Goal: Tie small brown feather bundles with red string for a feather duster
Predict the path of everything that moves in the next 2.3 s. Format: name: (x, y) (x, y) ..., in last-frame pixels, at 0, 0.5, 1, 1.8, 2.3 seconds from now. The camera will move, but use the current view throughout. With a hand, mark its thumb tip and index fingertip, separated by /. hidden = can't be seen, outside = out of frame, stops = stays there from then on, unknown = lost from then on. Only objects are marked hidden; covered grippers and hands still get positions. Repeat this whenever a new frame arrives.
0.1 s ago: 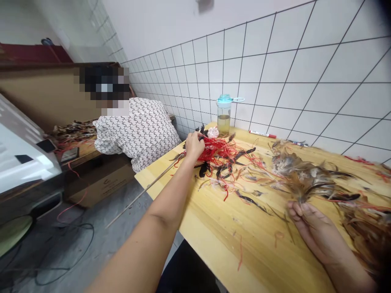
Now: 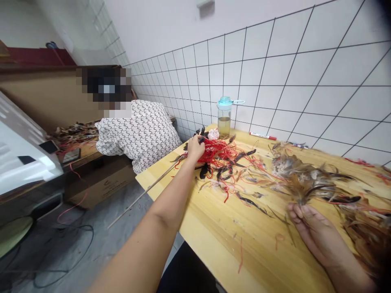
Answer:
pile of red strings: (217, 150) (235, 156) (240, 159) (233, 159) (233, 159)
left hand: (202, 143)/(202, 138) (234, 164)/(234, 161) (228, 151)/(236, 147) (176, 166)/(176, 167) (166, 146)/(169, 147)

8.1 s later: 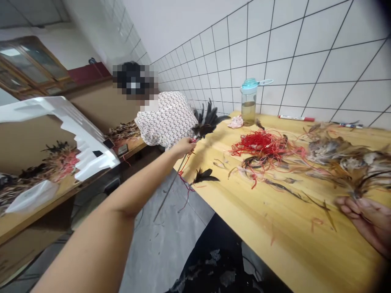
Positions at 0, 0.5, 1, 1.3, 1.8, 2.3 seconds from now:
small brown feather bundle: hidden hidden (368, 189) (365, 186) (361, 184) hidden
pile of red strings: (260, 144) (260, 144) (260, 144) (260, 144) (260, 144) (269, 146)
stick with black feathers tied on: (196, 139) (216, 143) (217, 143) (230, 127) (223, 135) (218, 143)
left hand: (198, 145)/(198, 146) (210, 142)/(212, 142) (233, 153)/(235, 151) (230, 130)/(230, 133) (224, 133)/(225, 131) (260, 151)/(262, 140)

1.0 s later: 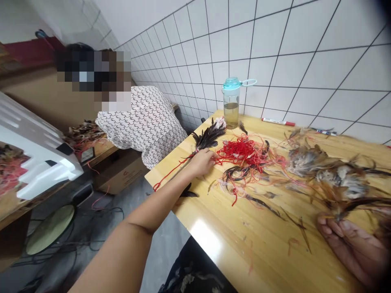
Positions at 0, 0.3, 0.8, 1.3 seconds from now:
pile of red strings: (238, 151) (238, 151) (238, 151) (250, 154)
stick with black feathers tied on: (196, 151) (209, 134) (202, 143) (196, 152)
left hand: (214, 162)/(216, 160) (209, 139)/(209, 141) (203, 141)/(205, 138) (241, 162)/(244, 148)

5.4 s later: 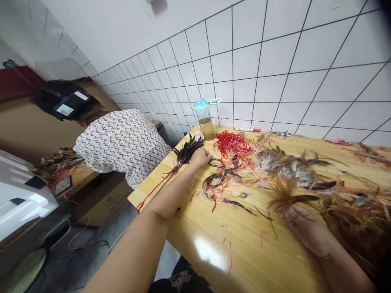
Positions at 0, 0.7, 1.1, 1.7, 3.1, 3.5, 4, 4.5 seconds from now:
small brown feather bundle: (285, 195) (288, 192) (287, 193) (247, 180) (267, 173) (267, 176) (227, 205) (247, 186)
left hand: (212, 157)/(208, 159) (208, 147)/(205, 150) (220, 157)/(215, 158) (249, 188)/(250, 187) (250, 192)/(251, 196) (251, 200)/(251, 202) (240, 186)/(240, 191) unknown
right hand: (287, 211)/(291, 214) (288, 206)/(287, 208) (288, 208)/(289, 212) (248, 191)/(249, 201) (266, 183)/(266, 195) (272, 187)/(266, 190) (241, 202)/(240, 207) (254, 189)/(254, 202)

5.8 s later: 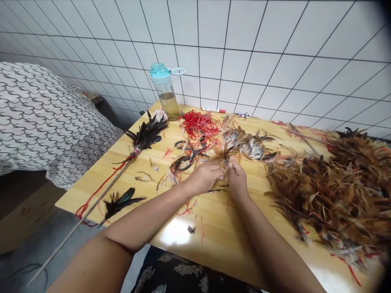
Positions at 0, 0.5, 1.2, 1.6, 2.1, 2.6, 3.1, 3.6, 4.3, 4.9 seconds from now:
small brown feather bundle: (225, 156) (205, 176) (226, 155) (224, 155) (221, 156) stops
left hand: (221, 175)/(220, 180) (210, 165)/(210, 169) (216, 169)/(217, 174) (216, 164)/(216, 169) (214, 162)/(216, 164) (215, 164)/(215, 163) (217, 163)/(215, 161) (214, 164)/(215, 168) (216, 160)/(213, 154) (213, 167)/(216, 171)
right hand: (229, 164)/(224, 170) (215, 175)/(213, 180) (221, 164)/(226, 170) (220, 165)/(223, 170) (220, 165)/(220, 172) (215, 170)/(217, 172) (218, 167)/(223, 173) (219, 165)/(223, 174) (218, 169)/(224, 175) (219, 166)/(225, 173)

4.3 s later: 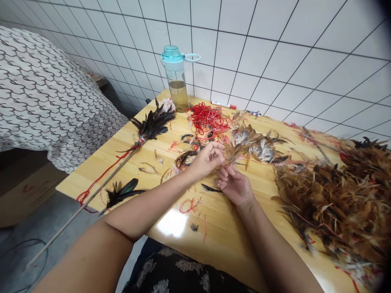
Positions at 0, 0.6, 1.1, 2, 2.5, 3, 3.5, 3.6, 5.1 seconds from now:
small brown feather bundle: (231, 153) (231, 153) (231, 155) (229, 157) (225, 160) (220, 160) (222, 161) (222, 160) (225, 161)
left hand: (227, 159)/(223, 152) (223, 166)/(226, 171) (225, 167)/(225, 169) (226, 167)/(227, 166) (221, 169)/(223, 168) (216, 169)/(221, 169) (220, 174)/(217, 176) (222, 174)/(218, 176) (224, 168)/(222, 167)
right hand: (228, 169)/(234, 175) (229, 165)/(234, 174) (224, 170)/(229, 171) (232, 160)/(226, 174) (218, 179)/(214, 180) (215, 184)/(208, 185) (226, 171)/(219, 173) (228, 168)/(221, 171) (225, 168)/(222, 168)

